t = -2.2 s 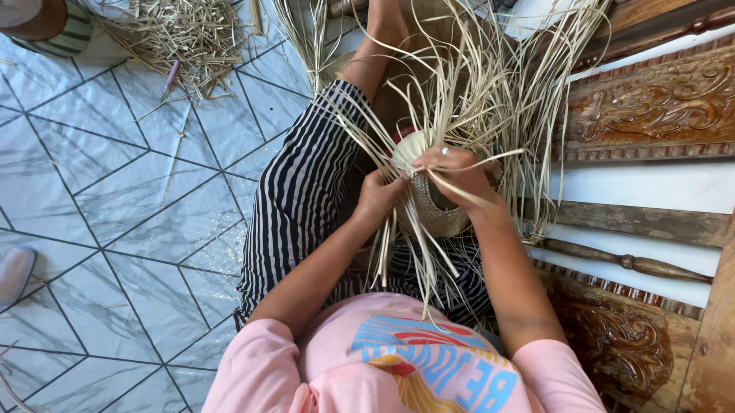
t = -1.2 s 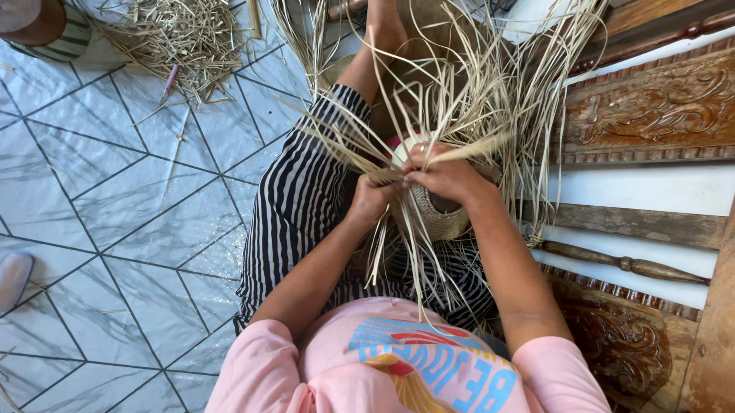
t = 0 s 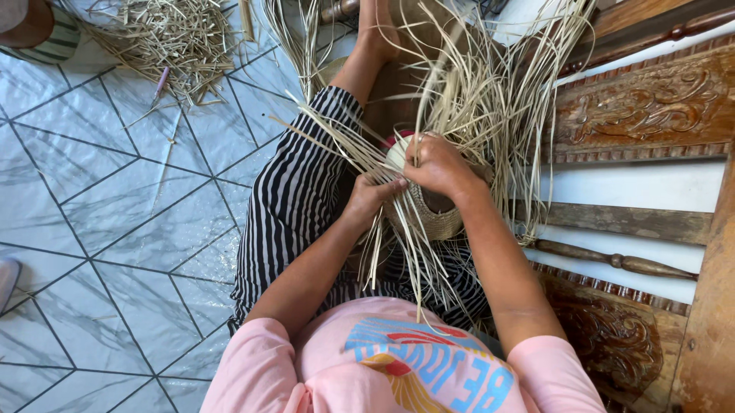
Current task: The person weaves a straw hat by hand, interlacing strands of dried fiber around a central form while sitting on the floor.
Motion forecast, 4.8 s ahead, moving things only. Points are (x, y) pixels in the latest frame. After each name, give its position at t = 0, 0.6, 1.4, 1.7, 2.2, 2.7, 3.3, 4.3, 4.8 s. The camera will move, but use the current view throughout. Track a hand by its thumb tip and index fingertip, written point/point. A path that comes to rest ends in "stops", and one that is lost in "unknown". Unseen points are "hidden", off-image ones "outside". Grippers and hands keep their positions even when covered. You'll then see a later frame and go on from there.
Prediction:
right hand: (405, 174)/(413, 170) (401, 171)/(401, 167) (402, 170)/(402, 168) (404, 146)/(404, 147) (444, 104)/(433, 105) (417, 184)/(415, 176) (381, 158)/(385, 155) (436, 153)/(442, 152) (398, 164)/(400, 162)

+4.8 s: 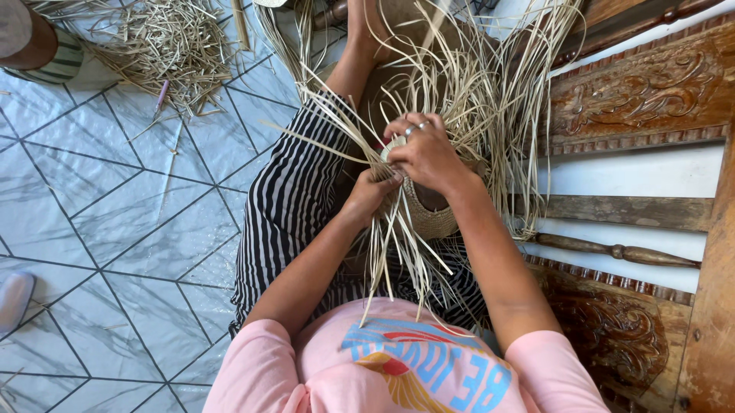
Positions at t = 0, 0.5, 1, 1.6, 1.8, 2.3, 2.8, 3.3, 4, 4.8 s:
right hand: (389, 164)/(391, 163) (371, 140)/(380, 124) (406, 184)/(407, 181) (394, 163)/(396, 161) (388, 155)/(393, 153) (399, 161)/(400, 153) (394, 164)/(401, 157) (408, 170)/(408, 166) (410, 168)/(407, 167) (402, 135)/(400, 137)

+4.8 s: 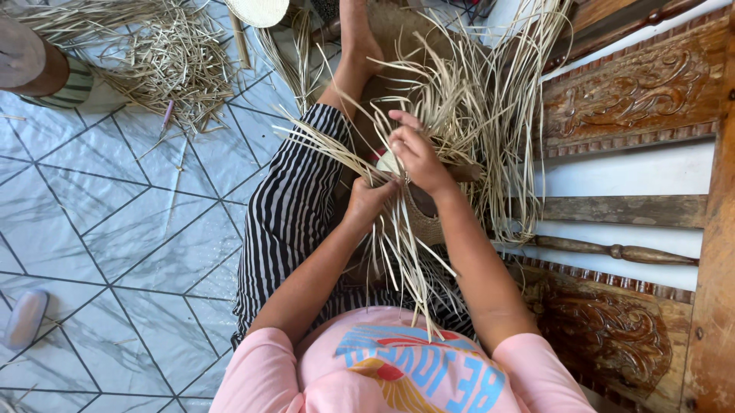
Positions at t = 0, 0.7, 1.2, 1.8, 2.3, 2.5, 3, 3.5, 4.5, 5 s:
left hand: (403, 183)/(399, 181) (410, 187)/(401, 179) (410, 184)/(402, 180) (409, 189)/(397, 190) (406, 186)/(391, 195) (406, 186)/(397, 187) (372, 183)/(375, 199) (405, 210)/(410, 192) (406, 154)/(405, 155) (309, 46)/(313, 32)
right hand: (392, 145)/(391, 148) (417, 173)/(419, 187) (433, 150)/(439, 153) (334, 150)/(338, 146) (376, 83)/(378, 45) (425, 118)/(417, 123) (377, 274)/(389, 270) (427, 189)/(423, 180) (401, 179)/(405, 176) (400, 179)/(403, 178)

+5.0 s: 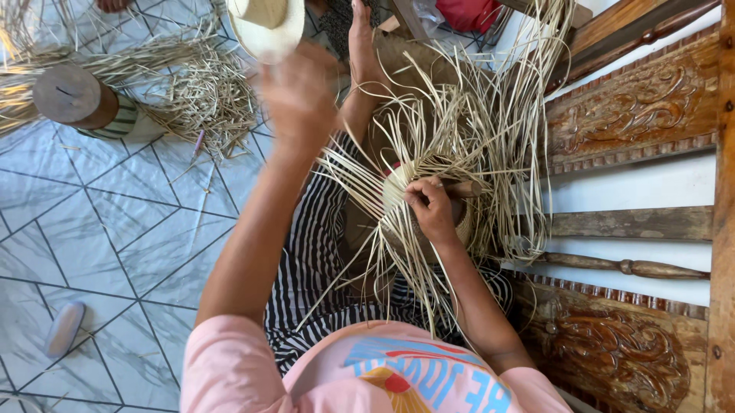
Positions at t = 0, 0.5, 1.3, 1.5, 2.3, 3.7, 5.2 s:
left hand: (307, 73)/(314, 62) (395, 196)/(394, 194) (303, 149)/(311, 135) (382, 189)/(390, 185) (399, 181)/(399, 181) (375, 172)/(377, 156) (380, 225)/(362, 234)
right hand: (404, 195)/(407, 193) (403, 193)/(405, 190) (405, 194)/(404, 191) (412, 196)/(407, 194) (406, 191)/(406, 186) (401, 188)/(405, 191) (419, 215)/(420, 209)

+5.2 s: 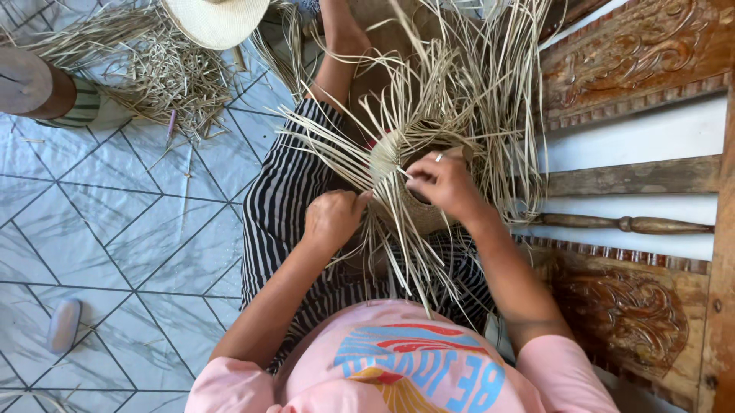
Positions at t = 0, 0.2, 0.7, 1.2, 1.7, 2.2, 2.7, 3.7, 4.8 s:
left hand: (368, 196)/(350, 207) (367, 187)/(360, 192) (380, 188)/(376, 194) (385, 189)/(379, 199) (374, 195)/(363, 195) (391, 214)/(386, 209) (356, 203)/(357, 201) (371, 191)/(370, 195) (374, 186)/(370, 187)
right hand: (408, 183)/(408, 176) (406, 199)/(406, 193) (391, 170)/(392, 165) (324, 291)/(327, 289) (320, 286)/(314, 292) (407, 172)/(396, 163) (399, 169)/(391, 166) (412, 207)/(387, 170) (395, 172)/(397, 165)

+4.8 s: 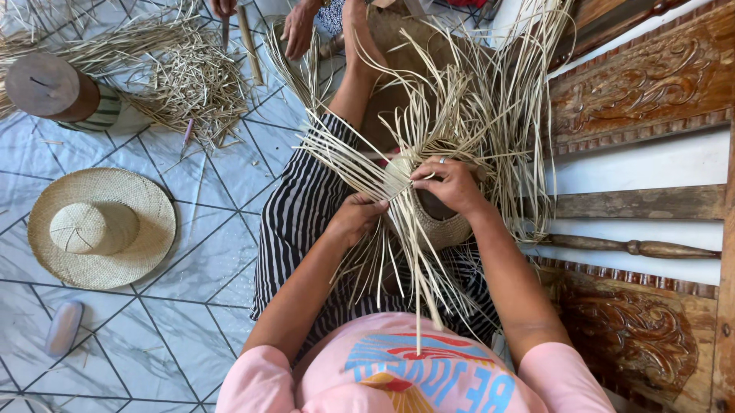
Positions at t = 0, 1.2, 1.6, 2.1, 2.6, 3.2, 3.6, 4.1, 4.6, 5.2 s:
left hand: (389, 204)/(385, 204) (384, 213)/(382, 210) (384, 214)/(382, 212) (368, 217)/(371, 211) (384, 211)/(392, 210) (388, 217)/(389, 212) (390, 208)/(391, 204) (394, 202)/(392, 206) (394, 207)/(392, 200) (390, 205)/(388, 198)
right hand: (411, 191)/(413, 184) (402, 203)/(399, 199) (393, 210)/(385, 209) (383, 210)/(374, 210) (393, 232)/(394, 225) (385, 211)/(381, 205) (396, 219)/(394, 219) (390, 207)/(390, 198) (419, 190)/(414, 184) (412, 188)/(410, 183)

